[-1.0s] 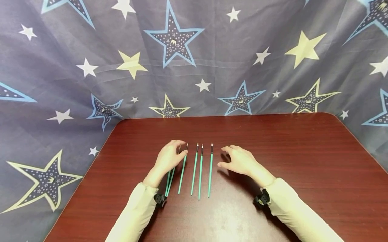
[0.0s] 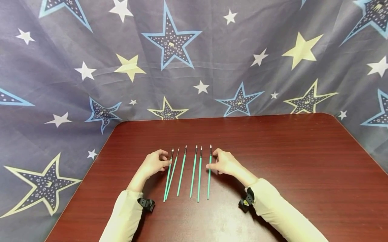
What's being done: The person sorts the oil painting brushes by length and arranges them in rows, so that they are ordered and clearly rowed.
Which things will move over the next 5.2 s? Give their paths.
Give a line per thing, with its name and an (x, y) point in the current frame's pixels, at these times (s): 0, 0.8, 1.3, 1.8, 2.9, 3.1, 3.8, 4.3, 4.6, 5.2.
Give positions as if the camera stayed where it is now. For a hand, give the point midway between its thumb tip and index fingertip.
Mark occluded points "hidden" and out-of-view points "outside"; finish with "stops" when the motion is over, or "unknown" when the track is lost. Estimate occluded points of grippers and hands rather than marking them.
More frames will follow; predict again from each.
teal paintbrush: (209, 172) (209, 172) (211, 172) (212, 171) (216, 169) (218, 169) (226, 164) (238, 157) (246, 154) (258, 151)
right hand: (206, 160) (206, 160) (206, 160) (207, 159) (208, 160) (208, 159) (218, 153) (231, 147) (239, 144) (251, 140)

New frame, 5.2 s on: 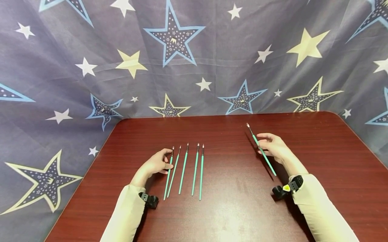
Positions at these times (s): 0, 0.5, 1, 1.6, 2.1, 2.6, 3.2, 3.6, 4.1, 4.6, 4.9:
teal paintbrush: (261, 149) (270, 144) (282, 141) (289, 138) (293, 138) (297, 140) (294, 141) stops
right hand: (254, 139) (262, 135) (274, 132) (282, 131) (286, 132) (289, 135) (287, 136) (286, 136) (286, 135) (285, 134) (279, 134)

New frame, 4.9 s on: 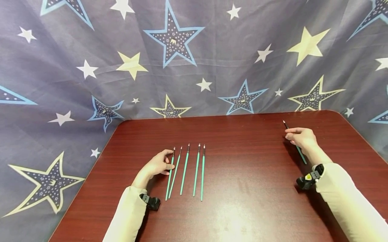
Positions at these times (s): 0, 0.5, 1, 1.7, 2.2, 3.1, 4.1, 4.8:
right hand: (281, 134) (263, 139) (248, 142) (232, 148) (220, 151) (202, 159) stops

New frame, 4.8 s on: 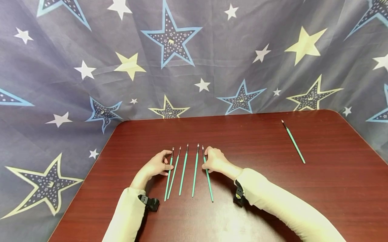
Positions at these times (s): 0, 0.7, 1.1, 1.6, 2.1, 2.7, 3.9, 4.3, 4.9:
long teal paintbrush: (207, 173) (211, 172) (219, 167) (227, 159) (238, 155) (250, 149) (272, 142) (277, 141) (283, 141)
right hand: (201, 161) (204, 158) (210, 153) (218, 146) (230, 142) (242, 136) (263, 130) (268, 130) (274, 131)

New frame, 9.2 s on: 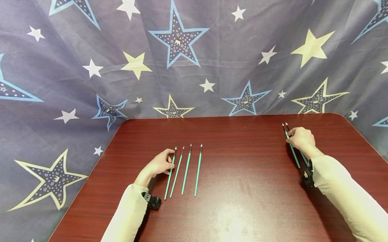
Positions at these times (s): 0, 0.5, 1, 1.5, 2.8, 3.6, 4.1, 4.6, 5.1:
teal flat-tipped paintbrush: (170, 173) (170, 173) (170, 171) (180, 165) (222, 155) (236, 149) (240, 145) (240, 146) (241, 148)
left hand: (172, 157) (170, 157) (170, 155) (180, 148) (220, 140) (233, 136) (236, 132) (235, 134) (235, 136)

